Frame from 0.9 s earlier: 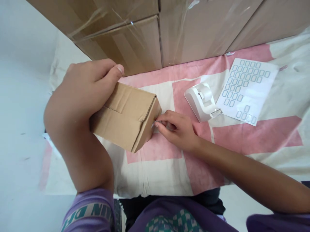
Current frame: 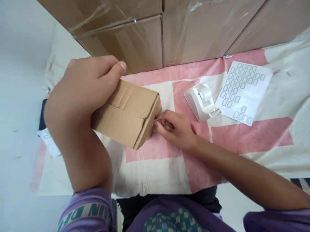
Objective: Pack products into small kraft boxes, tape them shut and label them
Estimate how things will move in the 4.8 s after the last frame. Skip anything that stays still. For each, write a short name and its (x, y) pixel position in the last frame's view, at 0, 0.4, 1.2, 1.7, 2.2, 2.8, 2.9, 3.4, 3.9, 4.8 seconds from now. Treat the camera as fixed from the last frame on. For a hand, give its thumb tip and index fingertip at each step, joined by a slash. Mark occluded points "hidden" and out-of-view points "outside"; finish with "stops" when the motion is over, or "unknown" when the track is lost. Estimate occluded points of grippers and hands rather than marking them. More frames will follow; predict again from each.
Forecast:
small kraft box with creased flaps: (124, 113) (125, 113) (125, 113) (125, 112) (122, 110) (119, 107) (120, 107) (119, 108) (111, 107) (109, 112)
right hand: (158, 123)/(158, 124) (157, 124)/(157, 123) (158, 123)/(158, 122) (159, 122)/(159, 124) (161, 128)/(163, 130) (167, 136)/(165, 137) (168, 137)/(169, 143) (164, 144)/(183, 148) (160, 135)/(161, 137) (140, 150)/(156, 95)

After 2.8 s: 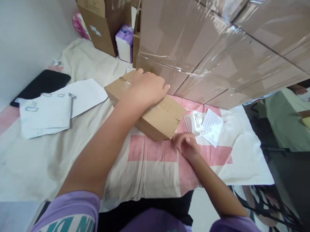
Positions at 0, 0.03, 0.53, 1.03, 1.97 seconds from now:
right hand: (183, 138)/(177, 140) (184, 139)/(179, 145) (176, 144)/(184, 152) (174, 138)/(170, 140) (157, 147)/(190, 111)

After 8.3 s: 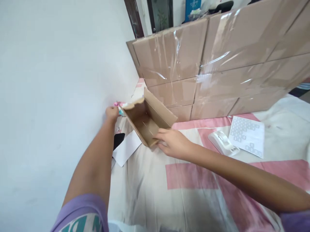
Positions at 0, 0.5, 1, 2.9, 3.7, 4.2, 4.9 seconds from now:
small kraft box with notched inner flaps: (148, 121) (195, 159) (208, 149) (186, 160) (194, 167) (201, 170) (202, 171)
pink and white soft packet: hidden (142, 143) (155, 199) (174, 142) (179, 144) stops
right hand: (161, 143)/(153, 140) (247, 176)/(228, 177) (257, 190)/(234, 181) (198, 174)/(189, 160) (228, 187)/(227, 184) (260, 206)/(245, 165) (249, 184)/(240, 180)

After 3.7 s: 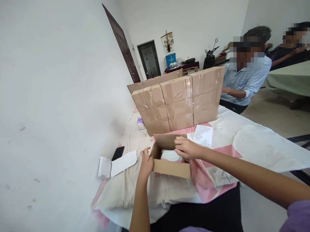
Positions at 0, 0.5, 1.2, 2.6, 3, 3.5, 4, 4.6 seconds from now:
small kraft box with notched inner flaps: (170, 159) (173, 157) (174, 159) (159, 145) stops
left hand: (151, 154)/(151, 149) (146, 167)/(155, 161) (153, 157)/(156, 153) (197, 150)/(191, 139) (197, 146)/(185, 134) (198, 145)/(187, 134) (198, 147)/(188, 134) (198, 148)/(188, 135)
right hand: (175, 152)/(179, 155) (192, 162)/(187, 145) (186, 152)/(184, 152) (193, 134)/(192, 141) (194, 138)/(192, 143) (193, 140)/(197, 144) (195, 146)/(203, 152) (192, 147)/(200, 152)

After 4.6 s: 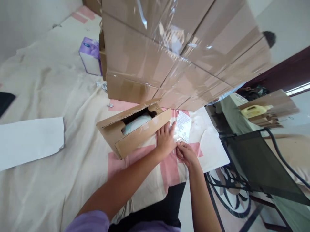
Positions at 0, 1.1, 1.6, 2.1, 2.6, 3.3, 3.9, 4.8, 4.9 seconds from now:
small kraft box with notched inner flaps: (136, 130) (136, 130) (136, 130) (129, 133) (131, 131) (135, 135) (133, 136) (139, 137) (140, 137)
left hand: (177, 141)/(175, 123) (197, 148)/(203, 141) (178, 114)/(185, 107) (159, 114)/(157, 122) (142, 109)/(141, 117) (150, 110)/(148, 117) (137, 107)/(124, 118) (131, 129)/(127, 111) (131, 122)/(126, 111)
right hand: (177, 142)/(180, 149) (187, 146)/(180, 146) (164, 119)/(163, 106) (157, 131)/(153, 119) (157, 131)/(147, 126) stops

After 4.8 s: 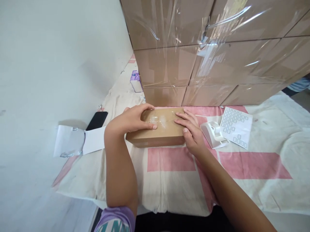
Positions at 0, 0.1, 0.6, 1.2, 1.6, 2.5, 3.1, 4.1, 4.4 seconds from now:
small kraft box with notched inner flaps: (157, 128) (158, 128) (163, 132) stops
white sheet of labels: (236, 128) (236, 128) (236, 126) (238, 111) (187, 88) (177, 85) (181, 95) (171, 96) (175, 97)
left hand: (158, 126)/(155, 112) (157, 120)/(155, 112) (153, 99)/(154, 92) (185, 110)/(194, 107) (190, 91)/(184, 80) (161, 96)/(164, 78) (163, 97)/(170, 95) (114, 75)/(102, 60) (138, 92)/(109, 59)
right hand: (184, 128)/(174, 123) (183, 128)/(173, 123) (227, 118)/(262, 109) (232, 120)/(245, 109) (191, 103)/(213, 65) (162, 89)/(157, 83) (168, 90)/(163, 103) (166, 107)/(155, 93) (164, 116)/(151, 108)

